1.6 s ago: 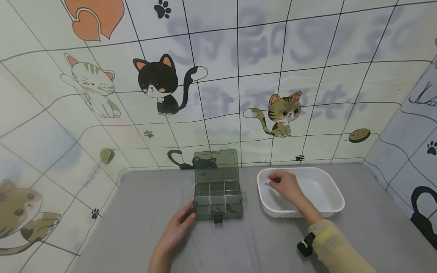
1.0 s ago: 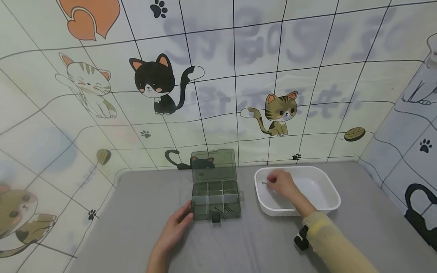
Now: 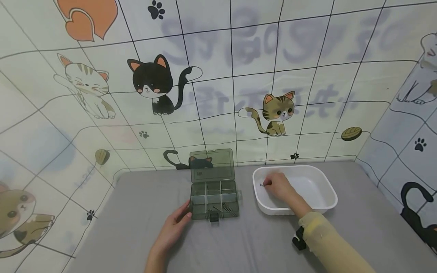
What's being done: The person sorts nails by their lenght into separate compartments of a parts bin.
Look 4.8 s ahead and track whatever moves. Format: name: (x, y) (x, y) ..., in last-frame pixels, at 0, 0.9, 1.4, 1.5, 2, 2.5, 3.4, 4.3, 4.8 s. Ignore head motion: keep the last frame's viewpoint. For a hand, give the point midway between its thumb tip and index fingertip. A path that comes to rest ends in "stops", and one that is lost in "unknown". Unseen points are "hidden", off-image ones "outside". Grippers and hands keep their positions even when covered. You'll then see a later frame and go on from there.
small metal nail: (262, 185) (263, 183) (262, 180) (262, 180) (255, 179) (232, 188) (212, 199) (216, 198) (218, 201)
right hand: (268, 187) (268, 185) (267, 183) (267, 182) (260, 182) (238, 190) (216, 201) (222, 200) (224, 203)

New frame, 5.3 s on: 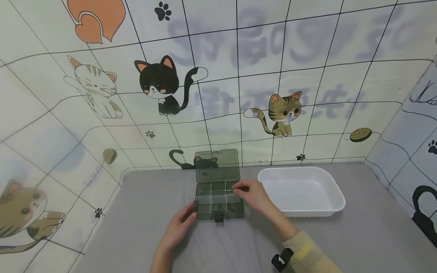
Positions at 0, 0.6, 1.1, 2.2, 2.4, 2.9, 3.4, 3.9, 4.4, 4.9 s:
translucent green parts box with hinged lid: (218, 188) (218, 188) (219, 187) (219, 188) (218, 189) (219, 194) (219, 199) stops
left hand: (198, 207) (196, 183) (200, 167) (200, 162) (200, 164) (200, 173) (208, 190) (207, 202) (207, 205) (206, 206)
right hand: (236, 191) (244, 170) (242, 166) (236, 159) (236, 161) (234, 172) (233, 190) (232, 206) (232, 211) (231, 212)

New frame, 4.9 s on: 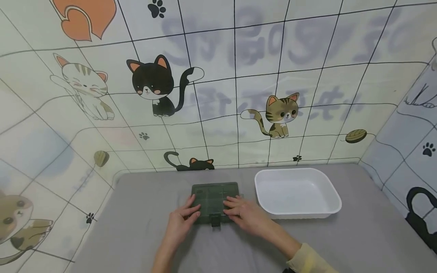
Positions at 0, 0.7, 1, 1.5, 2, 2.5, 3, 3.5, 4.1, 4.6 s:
right hand: (228, 215) (218, 221) (217, 219) (217, 216) (217, 214) (217, 214) (217, 213) (217, 215) (248, 200) (273, 199)

